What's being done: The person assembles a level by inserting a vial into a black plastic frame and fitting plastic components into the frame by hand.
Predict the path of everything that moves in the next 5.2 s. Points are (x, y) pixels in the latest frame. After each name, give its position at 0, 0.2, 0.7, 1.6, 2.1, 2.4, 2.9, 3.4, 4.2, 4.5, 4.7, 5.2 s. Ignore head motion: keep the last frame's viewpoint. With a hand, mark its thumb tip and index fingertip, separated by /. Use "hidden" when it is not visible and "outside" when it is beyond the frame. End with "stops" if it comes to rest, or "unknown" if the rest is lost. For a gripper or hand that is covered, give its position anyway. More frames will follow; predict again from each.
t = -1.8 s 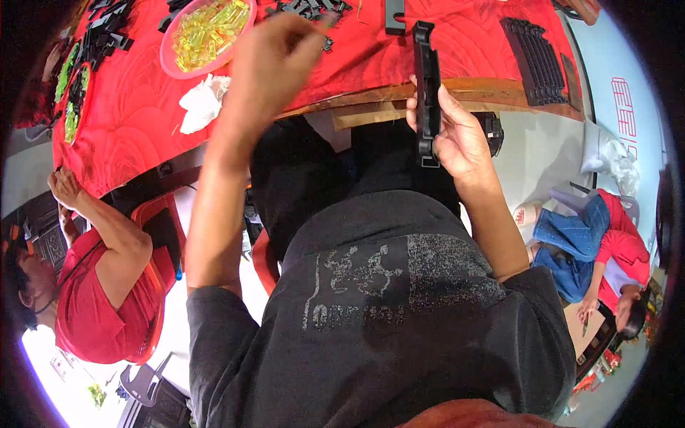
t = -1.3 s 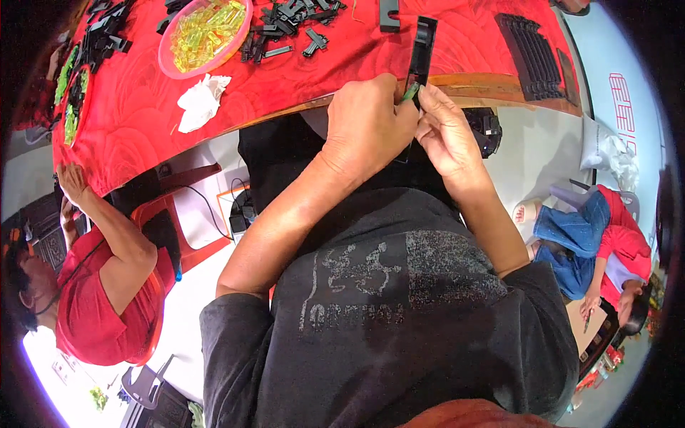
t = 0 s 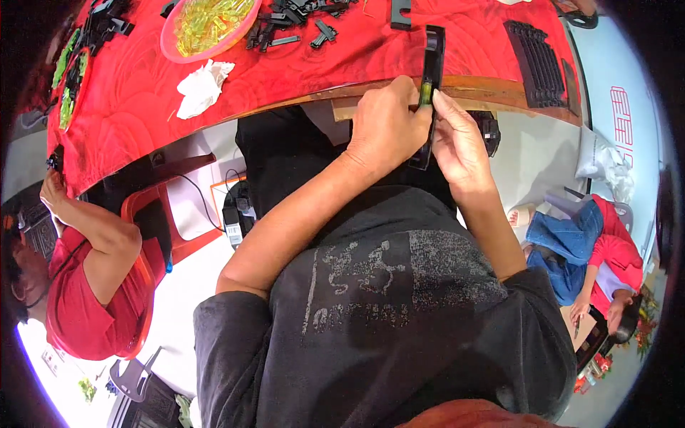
long black plastic level frame: (429, 96) (427, 99) (426, 102) (430, 95) (442, 88) (439, 89) (440, 88) (441, 88) (436, 91) (442, 94) (446, 97) (450, 94)
yellow-green bubble vial: (426, 94) (424, 96) (423, 99) hidden hidden hidden hidden hidden hidden (439, 95) (441, 98) (447, 88)
left hand: (424, 105)/(407, 106) (423, 109)/(407, 111) (423, 110)/(407, 108) (422, 101)/(411, 95) (435, 131)/(440, 96) (432, 126)/(439, 92) (430, 131)/(437, 94) (431, 134)/(433, 93) (426, 129)/(433, 92) (431, 134)/(436, 101) (433, 135)/(437, 103) (436, 130)/(446, 90)
right hand: (439, 95)/(427, 89) (435, 99)/(424, 92) (433, 103)/(422, 94) (443, 103)/(426, 96) (452, 94)/(433, 90) (450, 95)/(431, 92) (450, 95)/(433, 89) (448, 95)/(433, 87) (446, 94)/(431, 88) (454, 95)/(438, 89) (457, 99)/(440, 91) (470, 88)/(445, 83)

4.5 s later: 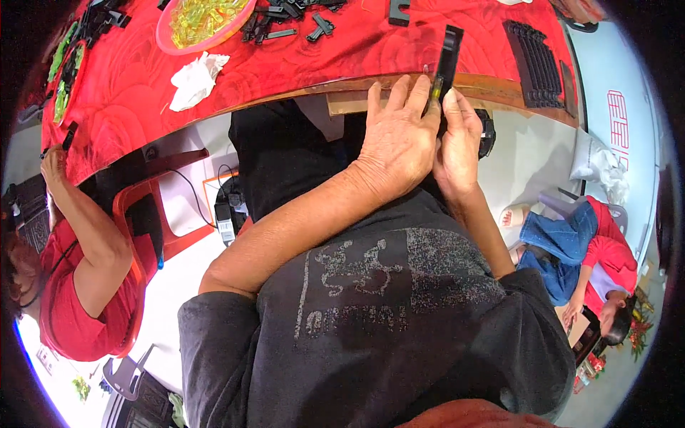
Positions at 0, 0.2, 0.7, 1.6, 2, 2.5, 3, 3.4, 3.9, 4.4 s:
long black plastic level frame: (440, 91) (444, 94) (448, 91) (447, 89) (451, 92) (454, 94) (448, 89) (444, 91) (438, 92) (442, 96)
left hand: (428, 131)/(433, 98) (430, 132)/(435, 99) (433, 127)/(444, 87) (432, 127)/(445, 84) (447, 135)/(445, 98) (445, 134)/(446, 96) (437, 131)/(442, 92) (429, 129)/(442, 89) (427, 126)/(440, 92) (425, 128)/(438, 95)
right hand: (452, 92)/(436, 85) (455, 96)/(438, 87) (469, 85)/(444, 80) (468, 84)/(442, 78) (477, 83)/(448, 78) (478, 85)/(450, 79) (470, 84)/(451, 81) (467, 85)/(444, 82) (464, 87)/(442, 86) (467, 81)/(446, 83)

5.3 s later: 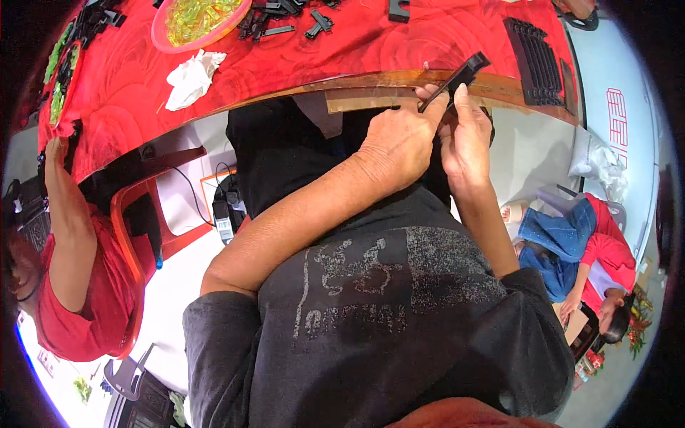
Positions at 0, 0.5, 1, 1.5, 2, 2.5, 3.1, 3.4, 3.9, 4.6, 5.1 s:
long black plastic level frame: (443, 94) (439, 96) (445, 102) (424, 106) (424, 100) (429, 102) (433, 113) (430, 116) (427, 128) (437, 128) (439, 129)
yellow-green bubble vial: hidden hidden (446, 97) (423, 100) (423, 96) (427, 98) (430, 112) (427, 115) (424, 129) hidden hidden
small black plastic clip: (321, 20) (321, 20) (339, 28) (357, 38) (376, 49) (414, 77) (422, 95) (418, 97) (421, 114) (434, 149) (439, 150)
left hand: (424, 133)/(442, 92) (424, 136)/(433, 100) (332, 30)/(323, 16) (316, 9)/(316, 6) (364, 35)/(368, 38) (401, 67)/(409, 72) (417, 99)/(420, 94) (407, 97)/(407, 94) (405, 96)/(407, 93) (415, 111)/(417, 104) (418, 109)/(422, 104)
right hand: (464, 87)/(442, 88) (462, 81)/(443, 85) (471, 85)/(450, 88) (450, 88)/(427, 92) (450, 82)/(427, 86) (451, 81)/(429, 86) (447, 87)/(426, 95) (442, 94)/(422, 100) (430, 135)/(421, 122) (442, 145)/(437, 117) (449, 141)/(437, 115)

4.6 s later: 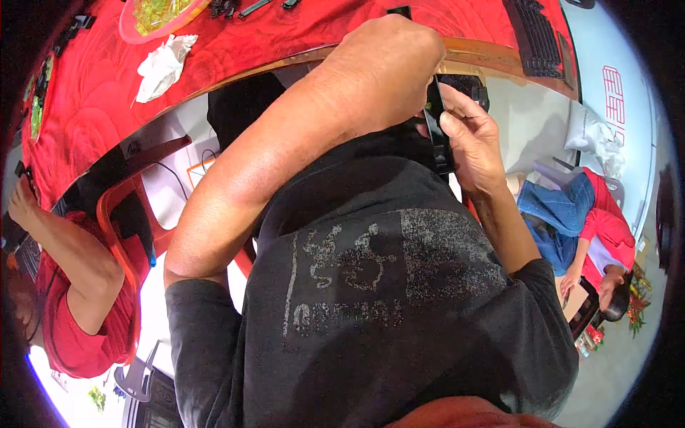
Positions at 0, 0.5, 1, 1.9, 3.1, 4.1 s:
long black plastic level frame: (432, 98) (435, 99) (433, 99) (442, 103) (449, 83) (429, 30)
left hand: (409, 80)/(410, 72) (412, 78)/(415, 72) (412, 83)/(409, 72) (427, 88)/(427, 74) (433, 74)/(433, 51) (428, 38)/(420, 53)
right hand: (439, 116)/(431, 87) (446, 112)/(432, 84) (444, 106)/(428, 84) (441, 110)/(442, 76) (442, 103)/(452, 78) (419, 72)/(457, 51)

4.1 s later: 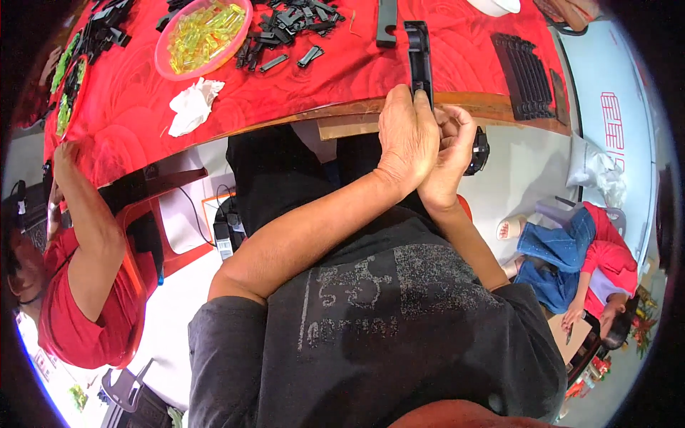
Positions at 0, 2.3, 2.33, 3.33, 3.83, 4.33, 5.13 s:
long black plastic level frame: (422, 88) (426, 95) (426, 95) (434, 119) (437, 121) stops
small black plastic clip: hidden (422, 94) (422, 94) (429, 116) (432, 118) (436, 120) (437, 123)
left hand: (421, 95)/(415, 109) (425, 103)/(412, 113) (424, 101)/(409, 113) (418, 131)/(413, 141) (417, 134)/(409, 140) (426, 131)/(416, 144) (434, 130)/(419, 159)
right hand: (412, 127)/(446, 106) (421, 128)/(439, 111) (422, 129)/(437, 112) (471, 87)/(452, 82) (470, 94)/(450, 86) (472, 98)/(449, 88) (470, 107)/(446, 102)

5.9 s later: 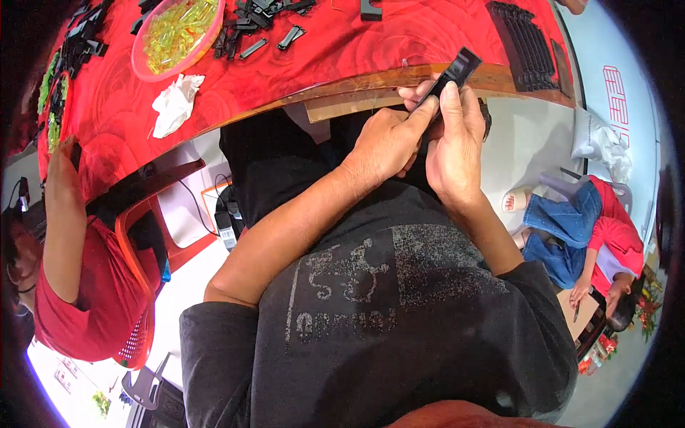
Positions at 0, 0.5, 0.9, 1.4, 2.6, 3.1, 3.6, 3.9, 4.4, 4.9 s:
long black plastic level frame: (433, 96) (436, 96) (437, 101) (443, 108) (448, 103) (448, 103) (450, 102) (450, 101) (446, 99) (442, 101)
left hand: (430, 101)/(410, 158) (433, 105)/(424, 162) (437, 103)/(421, 152) (433, 121)/(426, 144) (429, 121)/(426, 136) (428, 120)/(423, 139) (431, 121)/(420, 139) (432, 119)/(421, 139) (430, 112)/(422, 137) (432, 107)/(420, 145)
right hand: (454, 85)/(433, 84) (455, 88)/(437, 90) (466, 86)/(440, 78) (490, 83)/(448, 72) (495, 60)/(469, 55) (491, 62)/(468, 57) (490, 65)/(469, 62) (489, 63)/(471, 63) (484, 64)/(460, 62) (475, 69)/(448, 69)

